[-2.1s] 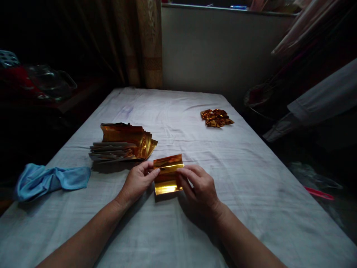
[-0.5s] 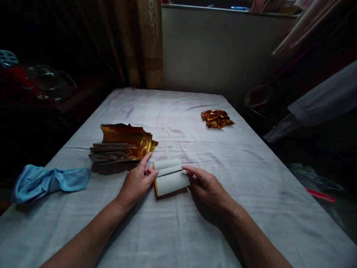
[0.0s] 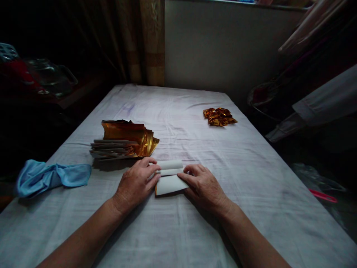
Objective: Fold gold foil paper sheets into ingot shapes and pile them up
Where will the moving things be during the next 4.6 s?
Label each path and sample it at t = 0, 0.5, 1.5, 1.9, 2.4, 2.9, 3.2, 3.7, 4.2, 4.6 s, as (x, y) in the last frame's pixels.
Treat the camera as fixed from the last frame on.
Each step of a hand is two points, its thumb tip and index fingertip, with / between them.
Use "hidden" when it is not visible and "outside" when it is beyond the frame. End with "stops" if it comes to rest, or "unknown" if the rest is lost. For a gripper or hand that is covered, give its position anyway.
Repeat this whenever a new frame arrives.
gold foil paper sheet: (170, 177) (170, 172) stops
left hand: (158, 174)/(161, 171) (165, 183)/(168, 184) (174, 192)/(176, 174) (178, 201)/(179, 179) stops
right hand: (183, 186)/(177, 175) (182, 181)/(177, 176) (182, 172)/(183, 177) (182, 172)/(184, 178) (182, 172)/(184, 178) (182, 172)/(184, 177) (182, 172)/(185, 178) (183, 171)/(185, 172) (183, 171)/(182, 168) (183, 170)/(181, 169)

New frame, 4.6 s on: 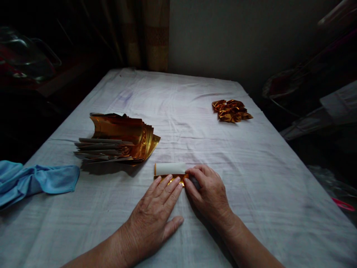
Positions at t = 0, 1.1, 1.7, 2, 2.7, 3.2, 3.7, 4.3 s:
left hand: (178, 214)/(184, 186) (179, 212)/(181, 186) (182, 214)/(183, 185) (181, 219)/(182, 186) (150, 222)/(157, 187) (158, 222)/(162, 186) (162, 220)/(168, 187) (187, 211)/(183, 179)
right hand: (188, 177)/(185, 175) (184, 201)/(182, 183) (180, 199)/(181, 176) stops

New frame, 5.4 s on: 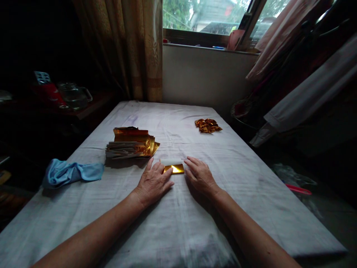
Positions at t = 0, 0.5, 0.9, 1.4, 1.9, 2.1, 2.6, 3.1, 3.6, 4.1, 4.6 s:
left hand: (173, 182)/(171, 171) (173, 180)/(173, 172) (170, 181)/(172, 173) (168, 181)/(170, 175) (159, 175)/(163, 164) (160, 176)/(164, 171) (168, 184)/(170, 172) (167, 184)/(170, 173) (180, 185)/(177, 170) (164, 189)/(162, 171) (170, 177)/(172, 169)
right hand: (186, 169)/(182, 161) (174, 164)/(173, 156) (176, 167)/(173, 160) (175, 166)/(173, 161) (177, 171)/(175, 170) (177, 172)/(174, 172) (176, 176)/(172, 172) (175, 181)/(174, 168) (178, 180)/(179, 167) (181, 179)/(182, 166) (181, 179)/(182, 167)

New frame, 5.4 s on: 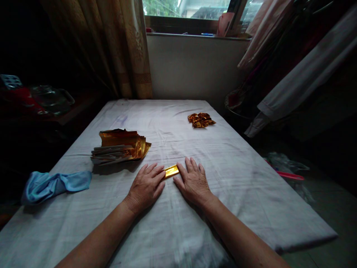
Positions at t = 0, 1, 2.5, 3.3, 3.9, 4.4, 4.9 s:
left hand: (163, 182)/(168, 174) (162, 173)/(163, 175) (161, 175)/(163, 175) (161, 172)/(162, 176) stops
right hand: (174, 178)/(178, 164) (177, 175)/(172, 174) (169, 173)/(168, 175) (169, 171)/(171, 176) stops

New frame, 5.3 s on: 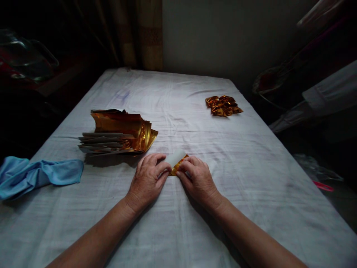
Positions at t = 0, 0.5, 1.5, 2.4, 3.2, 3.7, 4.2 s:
gold foil paper sheet: (176, 164) (177, 165) (177, 164) (178, 167) (178, 170) (177, 173) (178, 170)
left hand: (166, 171)/(170, 170) (166, 170)/(170, 170) (167, 168)/(168, 169) (171, 174)/(169, 175) (173, 178)/(174, 173) stops
right hand: (179, 171)/(180, 174) (177, 172)/(179, 173) (182, 172)/(182, 174) (193, 177)/(185, 173) (183, 182)/(181, 179) (186, 186)/(182, 186) (188, 181)/(187, 186)

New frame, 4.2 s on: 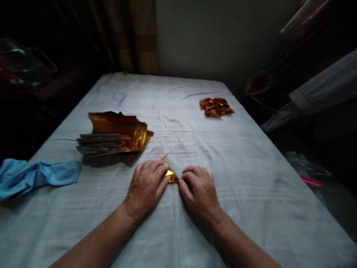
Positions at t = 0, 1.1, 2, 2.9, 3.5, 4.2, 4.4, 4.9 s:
left hand: (167, 175)/(168, 171) (170, 177)/(168, 173) (169, 177)/(167, 174) (167, 179)/(167, 174) (170, 177)/(171, 179) (172, 179)/(170, 179) (167, 185)/(169, 181) (164, 188)/(170, 181)
right hand: (182, 178)/(181, 183) (183, 179)/(180, 180) (183, 181)/(176, 174) (183, 200)/(179, 182) (186, 187)/(174, 178) (181, 184)/(174, 178) (176, 183)/(172, 183) (177, 177)/(176, 180)

